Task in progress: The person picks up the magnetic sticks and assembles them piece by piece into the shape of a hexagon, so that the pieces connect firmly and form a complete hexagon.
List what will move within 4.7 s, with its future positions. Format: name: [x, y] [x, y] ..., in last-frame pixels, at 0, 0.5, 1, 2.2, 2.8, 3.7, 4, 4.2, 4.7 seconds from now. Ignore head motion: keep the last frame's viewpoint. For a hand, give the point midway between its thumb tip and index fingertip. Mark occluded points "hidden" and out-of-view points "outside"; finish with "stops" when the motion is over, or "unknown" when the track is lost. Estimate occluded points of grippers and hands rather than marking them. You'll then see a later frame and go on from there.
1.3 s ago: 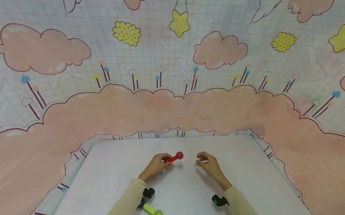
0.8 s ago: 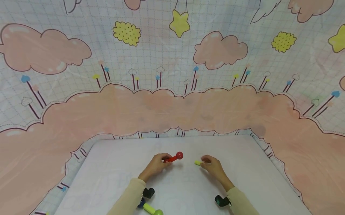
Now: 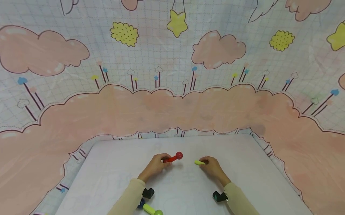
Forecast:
chain of magnetic sticks and balls: [172, 159] [173, 159] [173, 159] [173, 160] [172, 162] [160, 168] stops
yellow-green magnetic stick: [200, 163] [201, 161] [197, 160] [190, 158] [190, 158] [192, 164] stops
left hand: [168, 161] [168, 161] [169, 162] [168, 162] [165, 160] [156, 173] [154, 184] [153, 193] [151, 209]
right hand: [196, 163] [196, 161] [192, 159] [185, 158] [186, 158] [189, 165] stops

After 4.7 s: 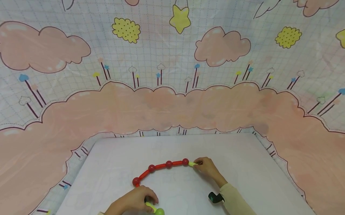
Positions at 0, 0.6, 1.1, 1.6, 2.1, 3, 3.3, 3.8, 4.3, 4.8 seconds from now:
chain of magnetic sticks and balls: [160, 167] [159, 167] [157, 166] [155, 165] [155, 166] [155, 166] [155, 166] [156, 166] [166, 160] [176, 155]
yellow-green magnetic stick: [194, 164] [191, 168] [189, 171] [185, 173] [182, 175] [179, 178] [179, 178] [180, 179] [187, 176] [193, 175]
left hand: [153, 207] [158, 204] [165, 196] [168, 192] [171, 189] [168, 187] [150, 176] [143, 179] [152, 171] [160, 164]
right hand: [191, 165] [188, 168] [186, 169] [181, 171] [177, 173] [178, 173] [177, 168] [173, 168] [182, 166] [190, 165]

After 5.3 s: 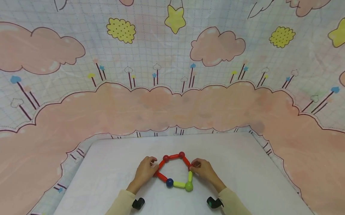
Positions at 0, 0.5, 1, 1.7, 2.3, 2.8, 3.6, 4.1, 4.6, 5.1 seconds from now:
chain of magnetic sticks and balls: [174, 156] [174, 158] [174, 158] [177, 158] [181, 159] [185, 159] [188, 162] [186, 161] [184, 160] [183, 160]
yellow-green magnetic stick: [190, 177] [188, 180] [188, 181] [184, 184] [182, 184] [179, 182] [176, 184] [173, 185] stops
left hand: [154, 164] [158, 176] [165, 185] [159, 184] [157, 182] [152, 175] [154, 167] stops
right hand: [187, 167] [185, 169] [180, 156] [181, 158] [184, 160] [188, 162] [189, 167] [187, 166] [182, 166] [181, 167]

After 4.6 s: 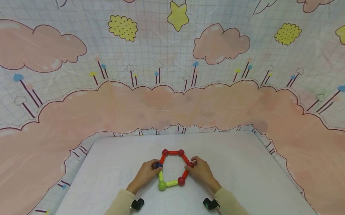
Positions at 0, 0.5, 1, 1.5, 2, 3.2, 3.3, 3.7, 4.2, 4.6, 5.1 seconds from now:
yellow-green magnetic stick: [172, 183] [172, 184] [171, 185] [173, 183] [177, 181] stops
left hand: [158, 165] [159, 165] [158, 166] [158, 165] [156, 164] [160, 160] [160, 160] [159, 159] [158, 171] [166, 181] [167, 180]
right hand: [184, 164] [183, 165] [182, 166] [188, 166] [192, 165] [185, 159] [185, 158] [186, 157] [188, 167] [180, 178] [182, 180]

